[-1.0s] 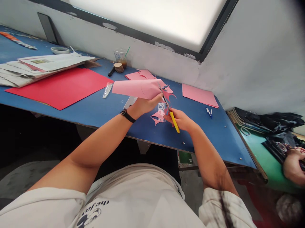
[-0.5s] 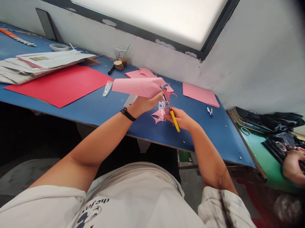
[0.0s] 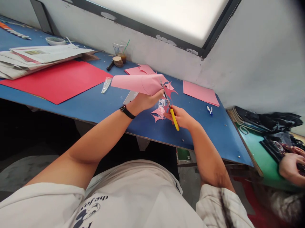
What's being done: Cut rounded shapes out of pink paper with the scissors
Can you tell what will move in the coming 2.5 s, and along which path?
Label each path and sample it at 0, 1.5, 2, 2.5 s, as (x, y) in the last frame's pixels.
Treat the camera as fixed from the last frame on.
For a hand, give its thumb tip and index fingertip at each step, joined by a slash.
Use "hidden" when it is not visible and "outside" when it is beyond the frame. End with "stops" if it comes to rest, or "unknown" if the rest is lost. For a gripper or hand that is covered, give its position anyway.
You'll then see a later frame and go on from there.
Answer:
pink paper sheet with drawn circles: (141, 84) (140, 83) (140, 83) (136, 76)

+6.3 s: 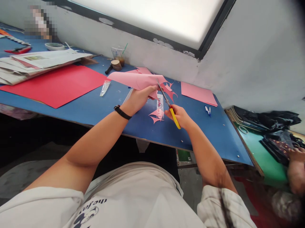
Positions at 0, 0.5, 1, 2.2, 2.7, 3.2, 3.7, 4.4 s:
pink paper sheet with drawn circles: (140, 80) (143, 79) (146, 77) (147, 81) stops
right hand: (161, 111)/(171, 114) (164, 108)/(170, 112) (166, 108)/(170, 114) (166, 107)/(168, 115) (168, 108)/(168, 116) stops

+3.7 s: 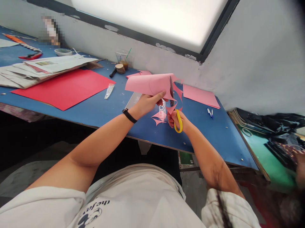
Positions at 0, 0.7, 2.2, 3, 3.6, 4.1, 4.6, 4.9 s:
left hand: (168, 91)/(165, 100) (167, 89)/(161, 99) (164, 89)/(160, 97) (163, 88)/(158, 95) (164, 88)/(158, 96) (164, 88)/(159, 97) (157, 81)/(157, 93) (157, 81)/(157, 90)

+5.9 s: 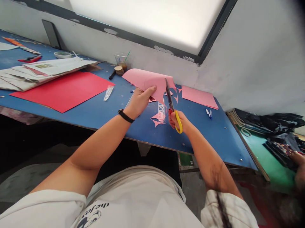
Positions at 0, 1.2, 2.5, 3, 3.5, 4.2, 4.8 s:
left hand: (157, 85)/(153, 93) (154, 82)/(152, 88) (158, 84)/(158, 88) (157, 85)/(157, 88) (157, 84)/(156, 88) (154, 83)/(155, 85) (154, 81)/(155, 85)

